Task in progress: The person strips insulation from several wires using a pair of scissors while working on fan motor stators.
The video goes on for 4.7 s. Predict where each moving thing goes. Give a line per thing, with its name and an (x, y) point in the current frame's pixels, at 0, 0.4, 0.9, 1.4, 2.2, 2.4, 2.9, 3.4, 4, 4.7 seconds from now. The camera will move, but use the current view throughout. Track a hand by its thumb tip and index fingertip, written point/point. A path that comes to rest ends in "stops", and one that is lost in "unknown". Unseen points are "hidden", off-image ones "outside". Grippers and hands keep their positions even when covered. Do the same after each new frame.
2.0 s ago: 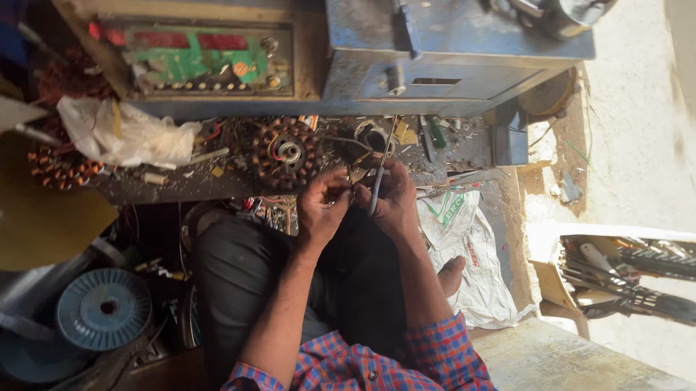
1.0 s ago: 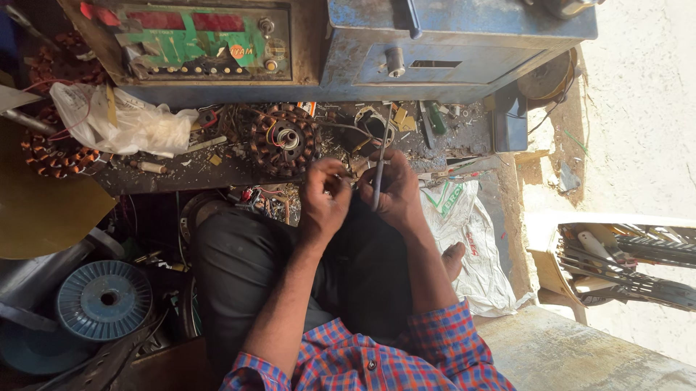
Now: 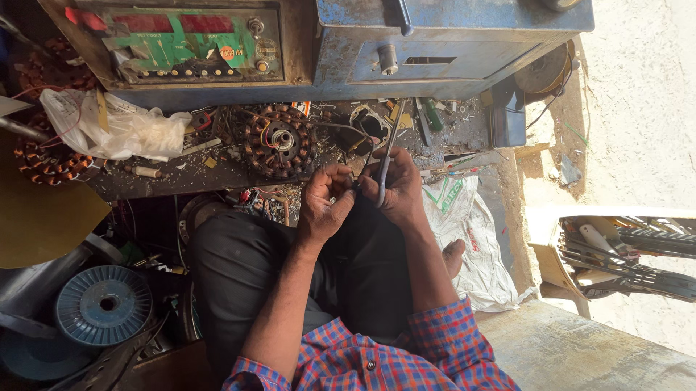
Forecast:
grey-handled scissors: (387, 155) (389, 155) (403, 207) (522, 275) (515, 296) (424, 242) (402, 167) (383, 143) (388, 142) (389, 138)
thin dark grey insulated wire: (363, 169) (366, 166) (358, 197) hidden hidden hidden (353, 187) (358, 157) (365, 151) (355, 150)
left hand: (353, 192)/(349, 170) (358, 187)/(350, 166) (341, 237)/(337, 231) (348, 339)/(348, 329) (393, 363)/(391, 341) (358, 263)/(354, 248) (343, 199)/(334, 196) (352, 183)/(345, 183) (355, 172)/(352, 170) (346, 160)/(349, 165)
right hand: (362, 182)/(375, 155) (365, 181)/(377, 156) (380, 210)/(395, 195) (502, 271)/(521, 266) (496, 285)/(515, 276) (399, 247)/(416, 228) (375, 184)/(390, 169) (361, 167)/(368, 148) (371, 152)/(375, 139) (370, 160)/(374, 139)

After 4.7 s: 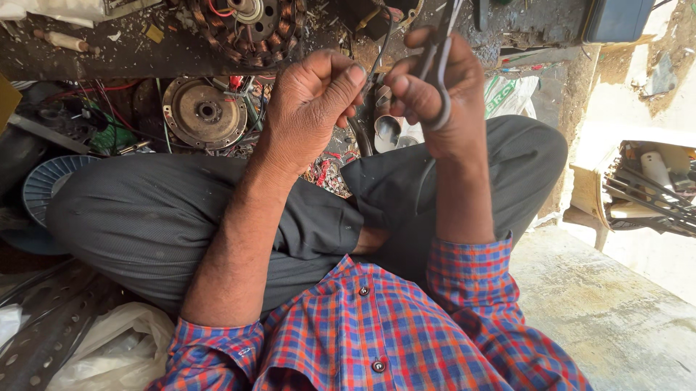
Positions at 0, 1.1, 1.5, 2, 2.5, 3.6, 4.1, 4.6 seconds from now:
grey-handled scissors: (442, 43) (407, 139) (396, 141) (397, 140) (393, 137) (374, 121) (372, 117) (370, 111)
left hand: (360, 74)/(364, 83) (355, 72)/(356, 71) (339, 64)/(333, 68) (338, 67)/(338, 67) (340, 66)/(335, 68) (360, 95)/(349, 100) (359, 100)/(349, 101) (358, 107)/(346, 108)
right hand: (400, 81)/(415, 40) (423, 202)/(383, 154) (409, 197)/(375, 156) (418, 195)/(378, 155) (411, 193)/(373, 154) (394, 184)/(357, 127) (396, 180)/(355, 122) (379, 172)/(357, 131)

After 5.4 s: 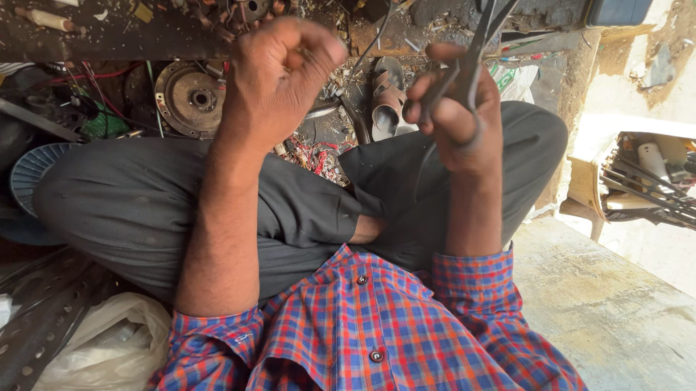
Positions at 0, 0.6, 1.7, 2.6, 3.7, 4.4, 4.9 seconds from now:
grey-handled scissors: (472, 56) (454, 62) (423, 27) (429, 24) (414, 113) (409, 112) (383, 112)
thin dark grey insulated wire: (372, 43) (366, 35) (361, 48) (365, 39) (384, 31) (364, 26) (350, 27)
left hand: (342, 46)/(333, 45) (344, 72)/(341, 59) (354, 48)/(348, 47) (357, 40)/(353, 37) (351, 30)/(346, 25) (336, 27)/(331, 25) (324, 34)/(319, 41)
right hand: (450, 121)/(430, 57) (399, 98)/(424, 48) (365, 40)/(400, 13) (369, 46)/(407, 3) (409, 177)/(391, 123) (408, 178)/(383, 125) (388, 176)/(361, 125)

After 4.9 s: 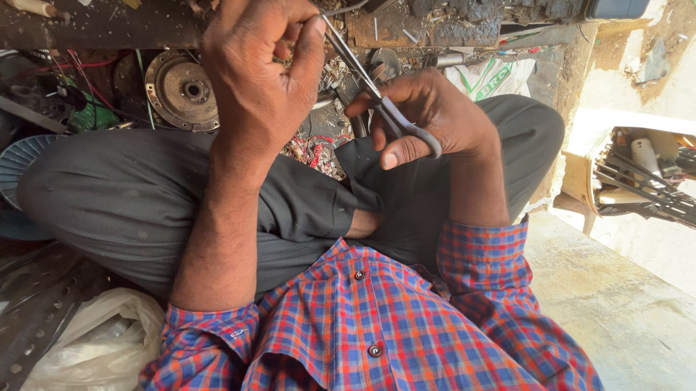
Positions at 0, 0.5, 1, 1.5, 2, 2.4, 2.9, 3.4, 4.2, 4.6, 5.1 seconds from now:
grey-handled scissors: (380, 101) (356, 70) (359, 68) (355, 68) (354, 62) (360, 80) (359, 74) (354, 68) outside (436, 15) (438, 13)
thin dark grey insulated wire: (346, 10) (357, 15) (364, 23) (357, 23) (354, 15) (353, 9) (351, 2) (360, 12) (358, 15) (365, 14) (396, 5)
left hand: (319, 17)/(314, 24) (329, 32)/(323, 35) (341, 39)/(335, 44) (330, 51)/(329, 55) (339, 47)/(330, 60) (307, 14)/(300, 24) (325, 26)/(317, 27) (336, 39)/(326, 51) (297, 45)/(295, 49) (344, 40)/(333, 36) (330, 24)/(330, 26)
right hand: (384, 167)/(357, 115) (359, 150)/(326, 69) (367, 148)/(333, 64) (372, 145)/(333, 63) (367, 141)/(335, 62) (381, 154)/(336, 87) (371, 156)/(326, 86) (374, 147)/(332, 72) (484, 46)/(440, 17) (369, 56)/(402, 14) (376, 43)/(408, 2)

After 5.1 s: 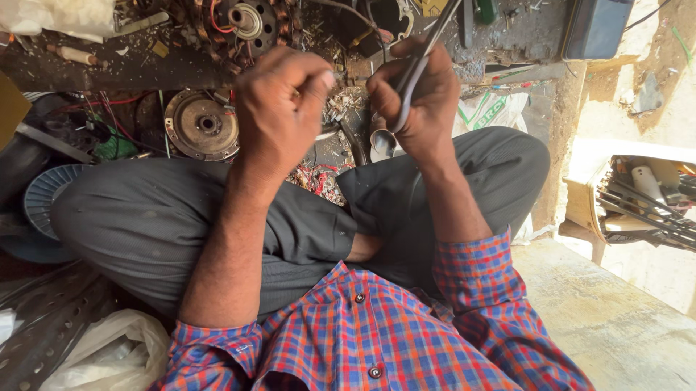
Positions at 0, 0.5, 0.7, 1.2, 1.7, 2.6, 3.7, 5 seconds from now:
thin dark grey insulated wire: (385, 52) (381, 54) (377, 57) (377, 54) (379, 55) (377, 60) (370, 62) (367, 66)
left hand: (326, 71)/(326, 73) (345, 80)/(336, 40) (351, 83)/(345, 40) (357, 81)/(347, 40) (359, 86)/(355, 41) (360, 89)/(369, 45) (350, 85)/(361, 43) (352, 78)/(344, 81)

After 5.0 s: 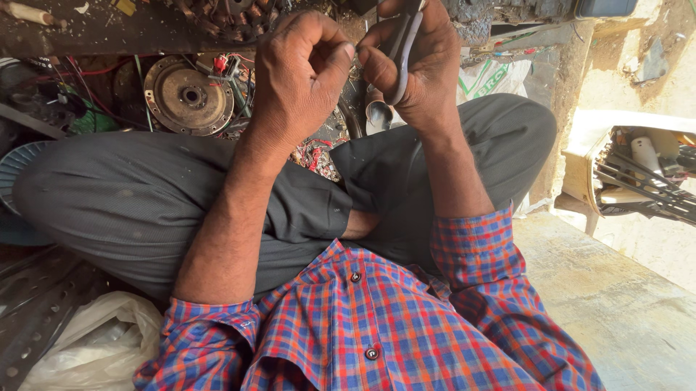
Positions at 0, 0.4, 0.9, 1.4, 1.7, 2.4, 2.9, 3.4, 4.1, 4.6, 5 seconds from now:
thin dark grey insulated wire: (362, 28) (357, 45) (358, 38) (361, 42) (356, 49) (355, 46) (356, 43) (361, 37) (363, 31) hidden hidden
left hand: (346, 41)/(337, 45) (345, 42)/(331, 46) (338, 32)/(330, 39) (356, 45)/(353, 11) (346, 54)/(350, 29) (347, 47)/(343, 9) (351, 45)/(343, 13) (358, 42)/(356, 5) (354, 49)/(363, 7) (338, 49)/(350, 31) (338, 50)/(345, 23)

